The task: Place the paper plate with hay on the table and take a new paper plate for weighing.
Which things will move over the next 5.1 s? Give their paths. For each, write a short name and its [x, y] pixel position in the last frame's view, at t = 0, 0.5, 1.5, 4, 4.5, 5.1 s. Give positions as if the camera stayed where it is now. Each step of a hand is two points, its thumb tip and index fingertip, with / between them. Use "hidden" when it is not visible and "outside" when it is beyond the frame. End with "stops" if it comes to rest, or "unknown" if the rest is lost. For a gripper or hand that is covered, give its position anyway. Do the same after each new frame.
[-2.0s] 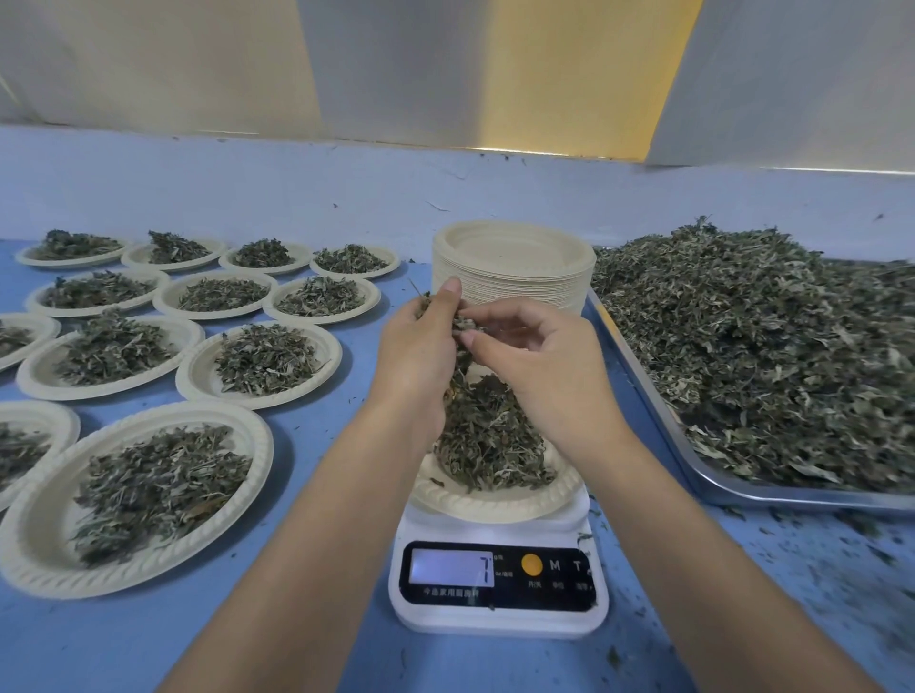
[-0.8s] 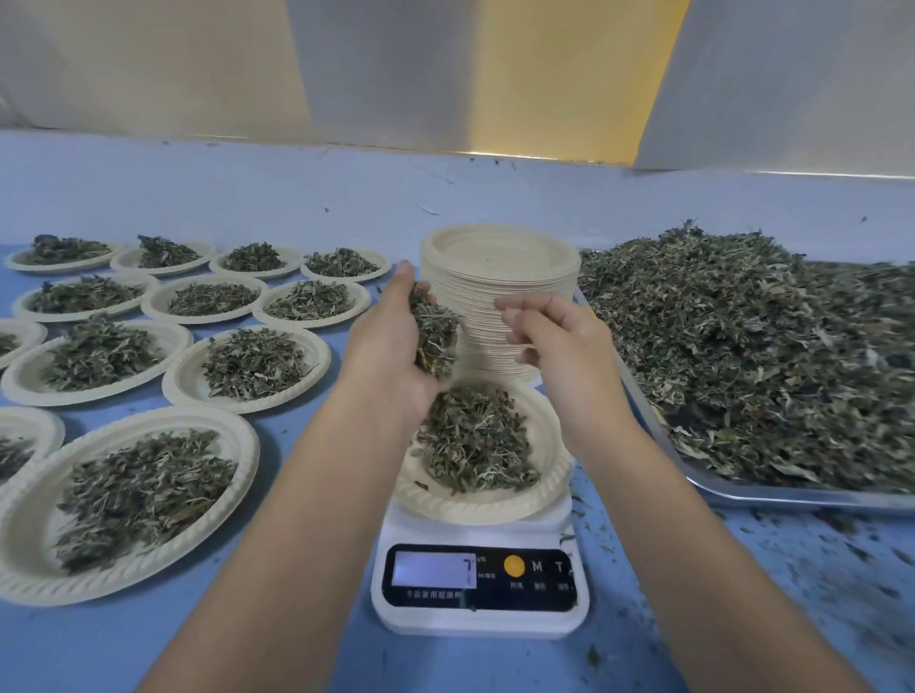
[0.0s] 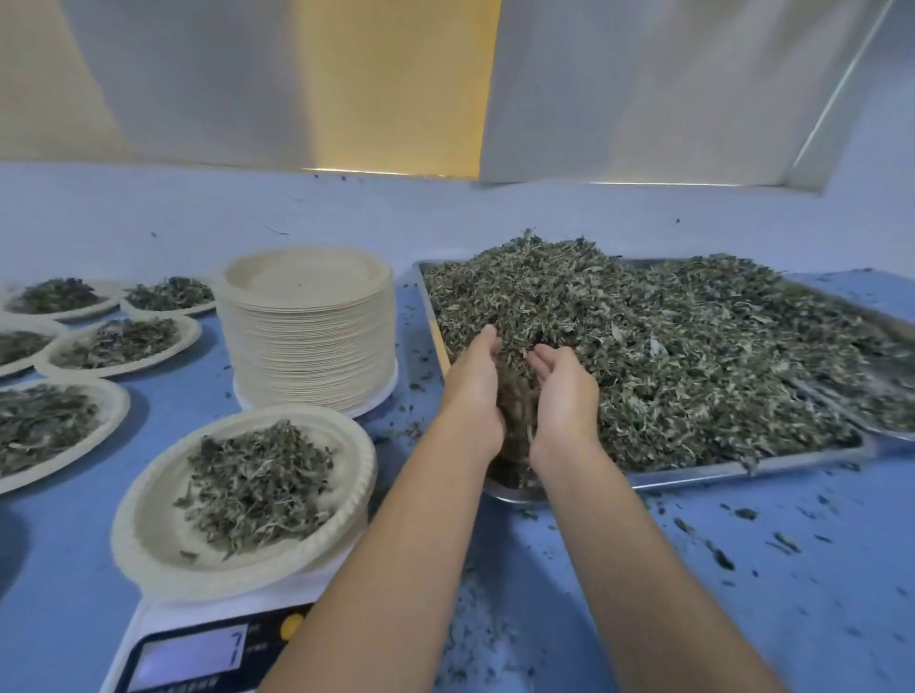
paper plate with hay: [246, 497] [246, 497] [266, 492] outside outside outside
left hand: [497, 330]/[513, 339] [493, 310]/[508, 327] [167, 400]/[203, 385] outside unknown
right hand: [539, 353]/[522, 344] [526, 347]/[519, 315] [359, 392]/[328, 382] outside outside outside

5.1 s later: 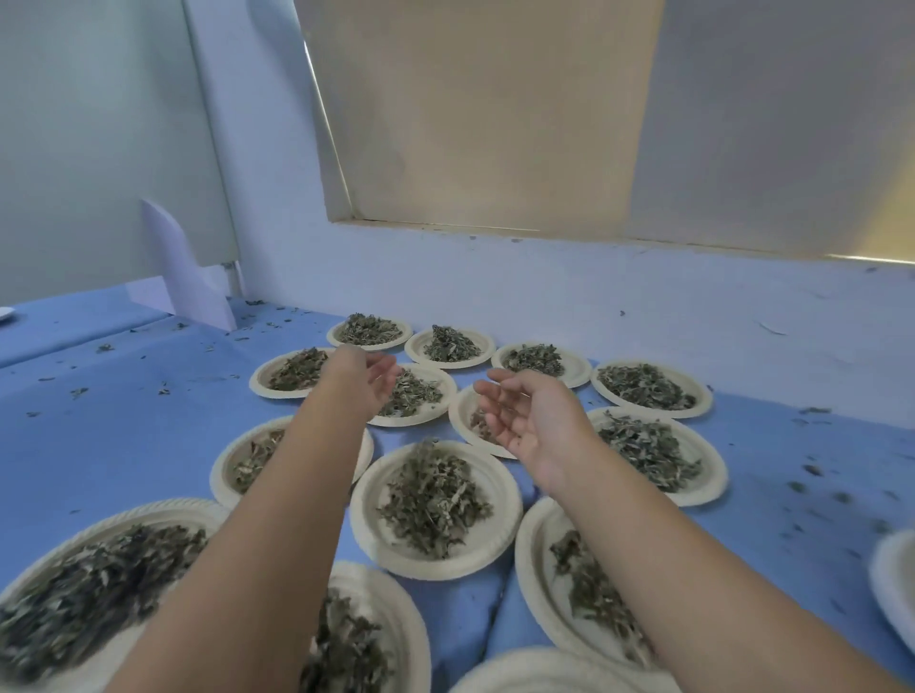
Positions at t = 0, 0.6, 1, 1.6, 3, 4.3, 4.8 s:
left hand: [374, 366]/[388, 358] [858, 426]/outside outside outside outside outside unknown
right hand: [499, 388]/[485, 377] outside outside outside outside outside unknown

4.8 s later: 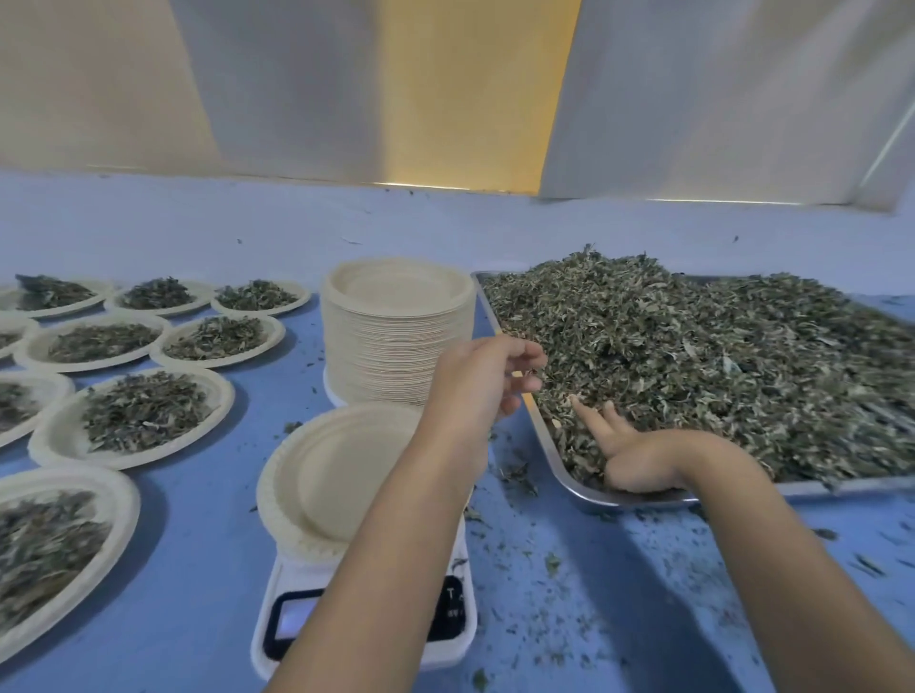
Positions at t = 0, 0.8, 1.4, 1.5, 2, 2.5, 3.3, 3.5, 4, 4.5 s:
handful of hay: hidden hidden hidden hidden [574, 382] [576, 317] [375, 446] [363, 462] [371, 465] [371, 465]
left hand: [520, 343]/[544, 351] [499, 334]/[524, 339] [499, 342]/[522, 346] [499, 343]/[524, 347] [516, 354]/[528, 357] [483, 332]/[519, 336] [270, 328]/[322, 324] [264, 326]/[316, 322] [271, 336]/[309, 327] [343, 330]/[377, 328]
right hand: [613, 477]/[564, 401] [520, 365]/[513, 350] [526, 378]/[528, 374] [527, 375]/[535, 372] [595, 349]/[573, 368] [574, 291]/[557, 280] [327, 397]/[334, 423] [318, 428]/[326, 452] [345, 363]/[327, 380] [371, 323]/[348, 335]

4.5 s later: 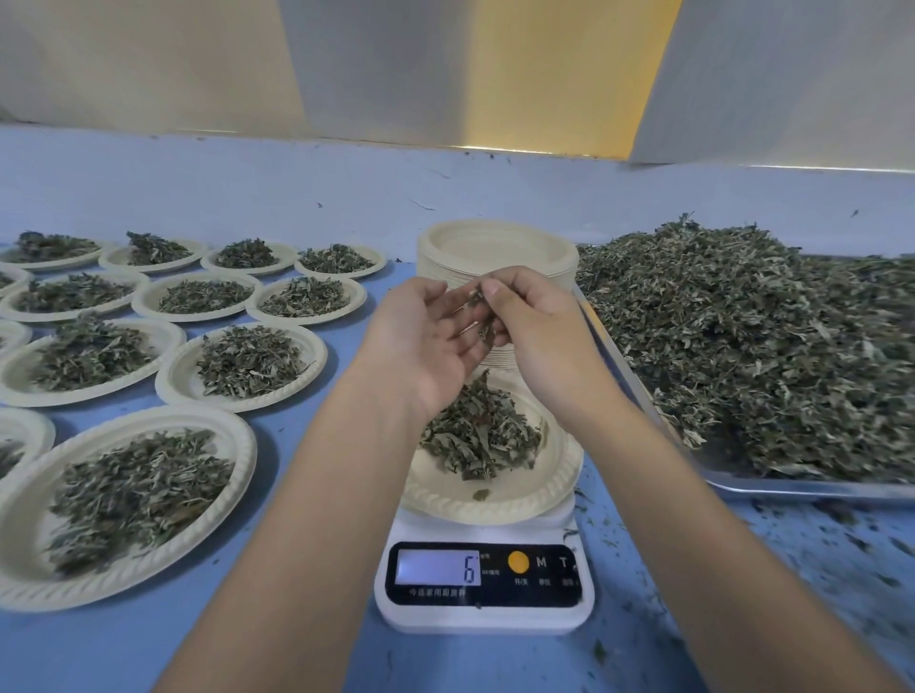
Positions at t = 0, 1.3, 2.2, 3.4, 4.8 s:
paper plate: [483, 444] [483, 444] [483, 444] [483, 444] [426, 394]
handful of hay: [479, 429] [479, 429] [479, 429] [479, 429] [424, 378]
left hand: [453, 288]/[491, 287] [407, 294]/[445, 284] [651, 334]/[668, 333] [644, 340]/[671, 333] [343, 352]/[346, 322]
right hand: [485, 282]/[465, 292] [469, 316]/[459, 338] [700, 347]/[674, 345] [673, 330]/[649, 327] [518, 312]/[497, 288]

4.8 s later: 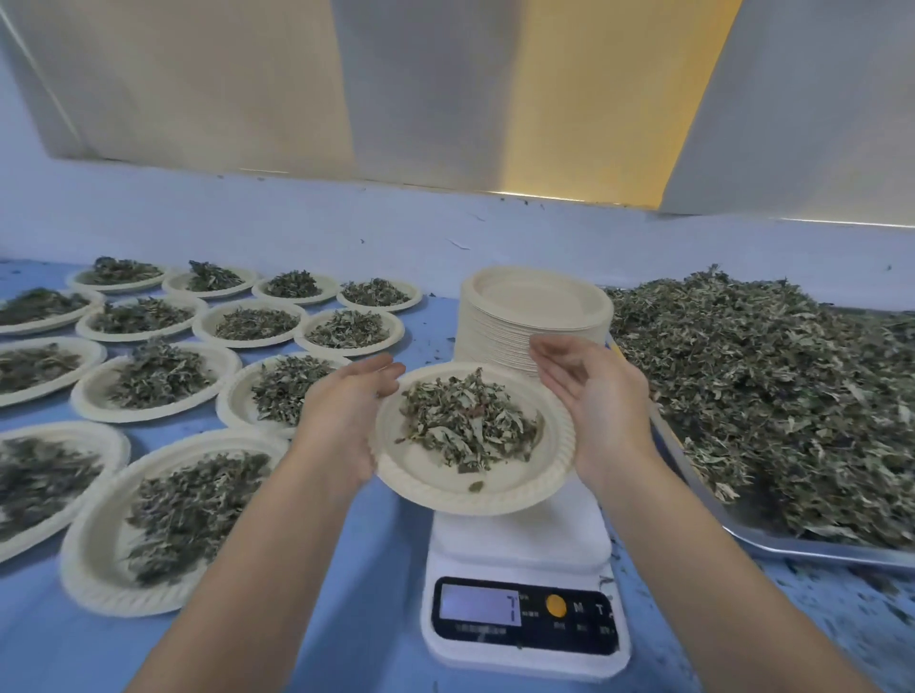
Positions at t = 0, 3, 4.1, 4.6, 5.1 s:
paper plate: [473, 436] outside hidden hidden hidden
paper plate: [538, 299] [538, 299] [538, 299] [537, 290] [535, 259]
handful of hay: [469, 420] outside hidden hidden hidden
left hand: [392, 389]/[396, 361] outside [457, 295]/[473, 289] [442, 311]/[458, 300] [444, 289]/[456, 284]
right hand: [558, 362]/[539, 339] [39, 321]/[14, 319] [523, 307]/[504, 310] [530, 312]/[509, 311] [536, 309]/[505, 286]

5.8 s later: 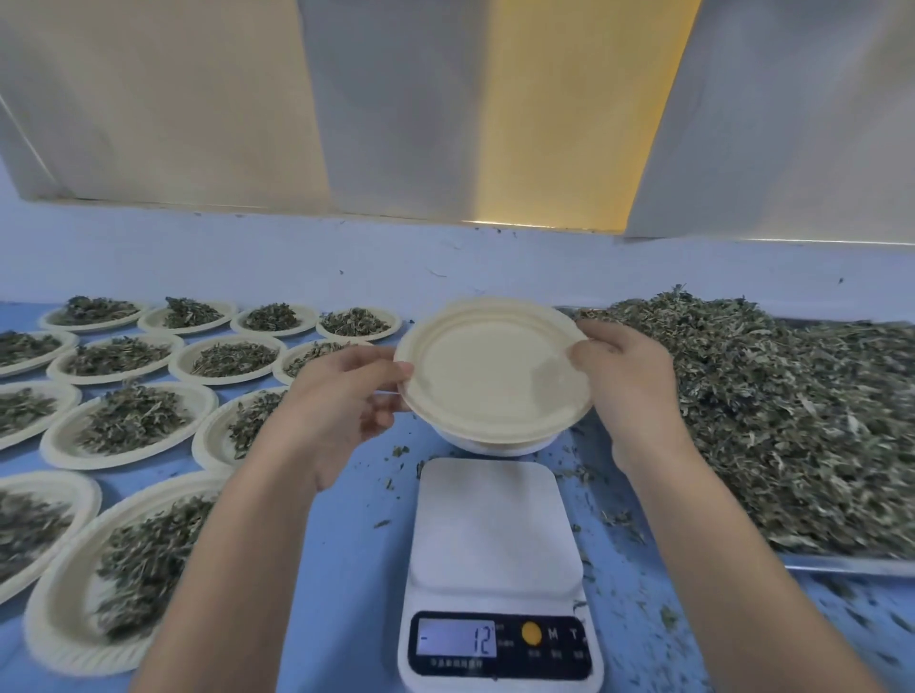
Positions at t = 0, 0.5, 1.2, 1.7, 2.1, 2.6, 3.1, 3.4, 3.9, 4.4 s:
paper plate: [495, 370] [487, 494] [497, 510] stops
left hand: [410, 369]/[407, 358] [409, 466]/[395, 445] [414, 453]/[389, 464] [573, 383]/[574, 398] [642, 374]/[646, 395] [636, 370]/[655, 391] [633, 376]/[658, 393] [630, 378]/[654, 396] [633, 382]/[660, 401] [622, 381]/[647, 386]
right hand: [572, 349]/[573, 320] [548, 455]/[550, 464] [553, 444]/[586, 474] [646, 417]/[646, 392] [651, 411]/[660, 371] [645, 406]/[649, 409] [639, 414]/[648, 388] [653, 390]/[650, 363] [626, 425]/[625, 408] [644, 412]/[646, 417]

